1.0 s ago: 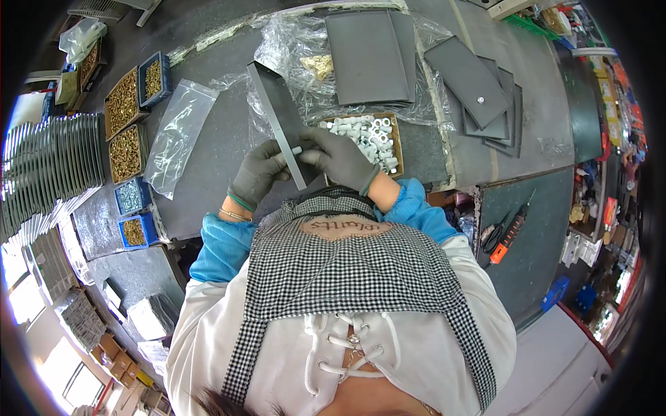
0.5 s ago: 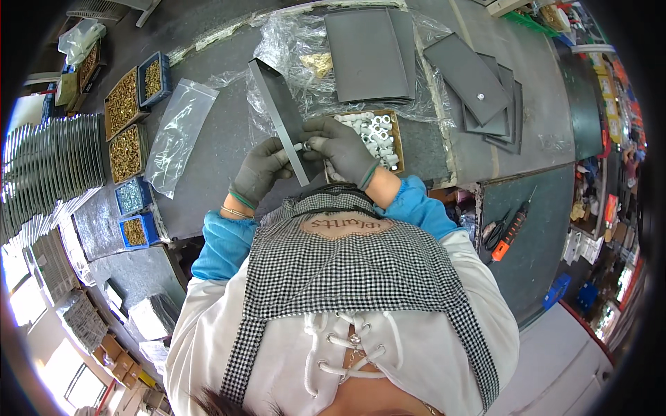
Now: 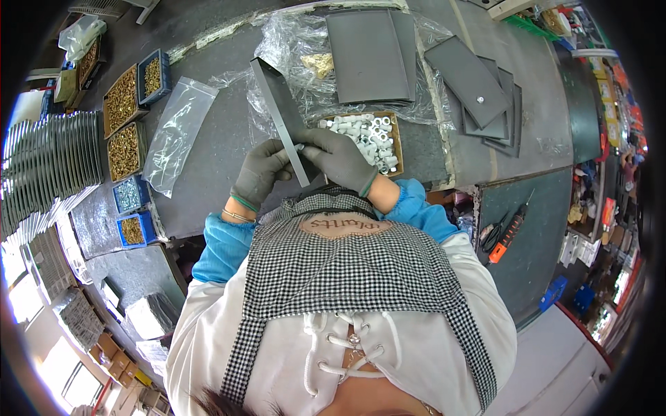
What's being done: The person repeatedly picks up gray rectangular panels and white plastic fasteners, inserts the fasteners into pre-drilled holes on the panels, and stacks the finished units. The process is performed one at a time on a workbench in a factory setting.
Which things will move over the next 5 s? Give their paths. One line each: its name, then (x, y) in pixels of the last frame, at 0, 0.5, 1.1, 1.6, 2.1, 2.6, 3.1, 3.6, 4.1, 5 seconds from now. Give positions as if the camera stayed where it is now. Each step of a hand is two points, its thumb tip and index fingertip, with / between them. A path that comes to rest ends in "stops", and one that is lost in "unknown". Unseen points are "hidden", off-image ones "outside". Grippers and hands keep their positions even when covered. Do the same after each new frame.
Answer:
right hand: (308, 149)/(298, 138) (311, 146)/(299, 137) (306, 152)/(297, 136) (309, 150)/(302, 136) (306, 137)/(304, 125) (305, 132)/(304, 123) (304, 134)/(304, 132) (304, 139)/(303, 129) (303, 130)/(303, 128) (300, 137)/(299, 122)

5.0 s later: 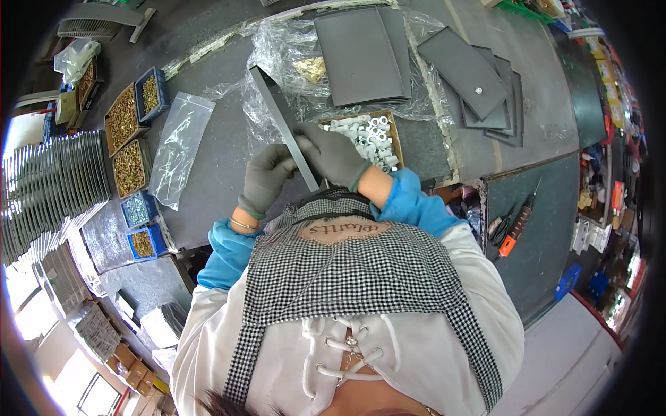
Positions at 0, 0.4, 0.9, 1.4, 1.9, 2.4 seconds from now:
right hand: (297, 143)/(296, 129) (298, 139)/(298, 128) (299, 138)/(296, 123) (298, 158)/(293, 125) (296, 154)/(296, 131) (296, 143)/(291, 132)

